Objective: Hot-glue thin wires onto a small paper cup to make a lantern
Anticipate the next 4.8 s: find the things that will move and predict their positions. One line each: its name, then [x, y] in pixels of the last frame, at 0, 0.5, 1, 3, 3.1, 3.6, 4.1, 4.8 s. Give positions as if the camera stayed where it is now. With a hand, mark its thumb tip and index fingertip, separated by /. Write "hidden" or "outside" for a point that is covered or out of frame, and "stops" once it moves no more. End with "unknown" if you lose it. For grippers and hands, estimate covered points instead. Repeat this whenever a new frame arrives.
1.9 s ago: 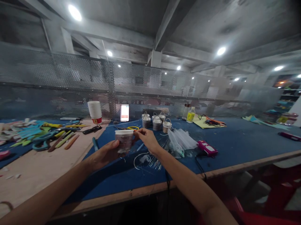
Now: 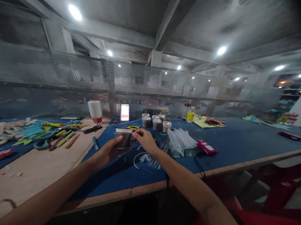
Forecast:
small paper cup with white rim and attached wire: [123, 138] [124, 138] [124, 138] hidden [101, 125] [113, 130] [115, 133] [120, 134]
blue hot glue gun: hidden hidden hidden hidden [153, 143] [151, 140] [149, 126] [136, 137]
right hand: [132, 133]/[134, 135] [132, 133]/[134, 135] [132, 134]/[134, 135] [131, 138]/[130, 145] [124, 146]/[126, 147] [150, 145]/[153, 140] [146, 131]/[147, 130] [134, 143]/[138, 143]

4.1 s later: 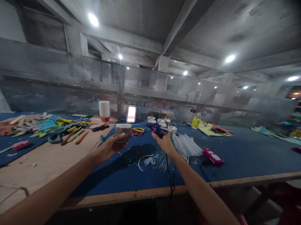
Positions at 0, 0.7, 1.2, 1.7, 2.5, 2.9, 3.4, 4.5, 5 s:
blue hot glue gun: [156, 129] [144, 139] [143, 141] [143, 141] [144, 140] [145, 140] [145, 139] [147, 137] [148, 137]
left hand: [127, 136]/[128, 134] [132, 138]/[132, 138] [134, 139]/[132, 137] [133, 138]/[132, 137] [133, 138]/[132, 138] [132, 137]/[132, 137] [131, 137]/[132, 137] [125, 136]/[131, 134] [125, 135]/[132, 134]
right hand: [152, 134]/[153, 133] [141, 145]/[144, 145] [140, 148]/[146, 149] [141, 147]/[147, 149] [142, 147]/[148, 149] [143, 147]/[149, 149] [143, 146]/[149, 148] [144, 144]/[151, 146] [144, 144]/[150, 146]

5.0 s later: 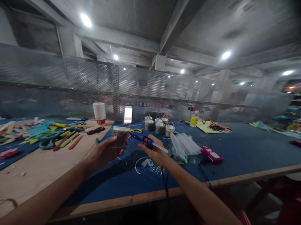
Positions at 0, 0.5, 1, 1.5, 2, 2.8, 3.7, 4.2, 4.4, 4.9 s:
small paper cup with white rim and attached wire: [120, 137] [119, 136] [123, 138] [122, 137] [123, 139] [124, 140] [126, 141] [126, 142] [126, 143] [128, 140]
blue hot glue gun: [142, 138] [144, 137] [150, 145] [154, 146] hidden hidden hidden hidden hidden hidden
left hand: [119, 137]/[127, 136] [117, 134]/[124, 135] [123, 139]/[128, 137] [127, 142]/[128, 134] [127, 141]/[129, 135] [128, 141]/[131, 136] [127, 143]/[133, 137] [126, 144]/[133, 139] [126, 144]/[134, 139] [128, 141]/[132, 138]
right hand: [140, 145]/[147, 147] [143, 143]/[147, 145] [152, 148]/[155, 143] [126, 142]/[131, 140] [135, 139]/[135, 138] [138, 134]/[139, 137] [137, 135]/[139, 138] [136, 136]/[138, 138] [136, 136]/[137, 139] [138, 136]/[139, 138]

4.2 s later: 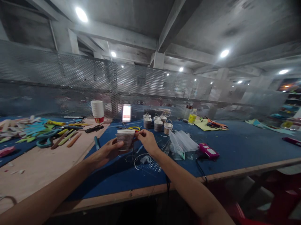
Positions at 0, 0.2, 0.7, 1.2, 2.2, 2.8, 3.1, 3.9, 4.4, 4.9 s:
small paper cup with white rim and attached wire: [125, 139] [125, 140] [127, 138] [125, 138] [123, 138] [121, 135] [121, 135] [121, 134] [122, 137] [122, 137]
blue hot glue gun: hidden hidden hidden hidden hidden hidden [147, 143] [148, 129] [142, 136] [141, 137]
left hand: [125, 141]/[131, 137] [125, 142]/[132, 137] [126, 139]/[131, 136] [130, 140]/[131, 136] [126, 137]/[132, 135] [120, 132]/[128, 132] [119, 133]/[127, 133] [119, 134]/[127, 133] [121, 135]/[128, 135] [121, 136]/[129, 135]
right hand: [134, 134]/[136, 136] [135, 133]/[136, 136] [137, 133]/[138, 135] [134, 135]/[135, 137] [133, 135]/[134, 136] [136, 135]/[136, 135] [149, 145]/[152, 140] [143, 134]/[144, 138] [138, 143]/[143, 142] [138, 143]/[143, 144]

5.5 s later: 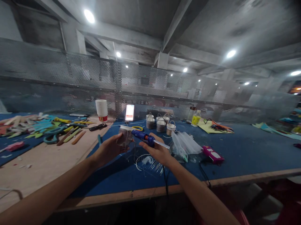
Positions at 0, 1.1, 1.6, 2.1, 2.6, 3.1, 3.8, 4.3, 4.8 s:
blue hot glue gun: [144, 137] [146, 137] [146, 137] [146, 137] [146, 136] [147, 136] [155, 140] [160, 145] [160, 145]
left hand: [124, 135]/[131, 134] [122, 134]/[130, 133] [121, 133]/[129, 133] [120, 133]/[129, 134] [119, 132]/[128, 133] [118, 131]/[127, 132] [123, 135]/[128, 134] [126, 138]/[131, 132] [127, 137]/[131, 133]
right hand: [141, 143]/[146, 145] [142, 143]/[149, 145] [142, 143]/[149, 144] [142, 143]/[150, 145] [142, 143]/[150, 144] [145, 141]/[151, 144] [157, 144]/[160, 140] [128, 141]/[131, 140] [133, 138]/[135, 137]

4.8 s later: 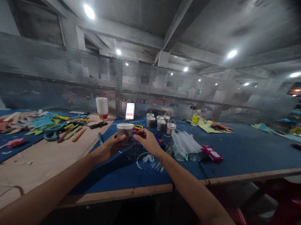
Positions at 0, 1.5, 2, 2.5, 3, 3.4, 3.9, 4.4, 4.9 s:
left hand: [128, 136]/[132, 131] [128, 135]/[134, 132] [128, 136]/[134, 133] [128, 136]/[136, 133] [128, 137]/[136, 134] [128, 138]/[135, 133] [130, 136]/[135, 133] [133, 138]/[135, 135] [133, 139]/[136, 135]
right hand: [134, 137]/[136, 135] [140, 131]/[141, 133] [140, 130]/[141, 132] [140, 132]/[141, 133] [140, 132]/[141, 134] [138, 132]/[140, 134] [140, 130]/[140, 132] [137, 132]/[138, 135] [138, 132]/[139, 135]

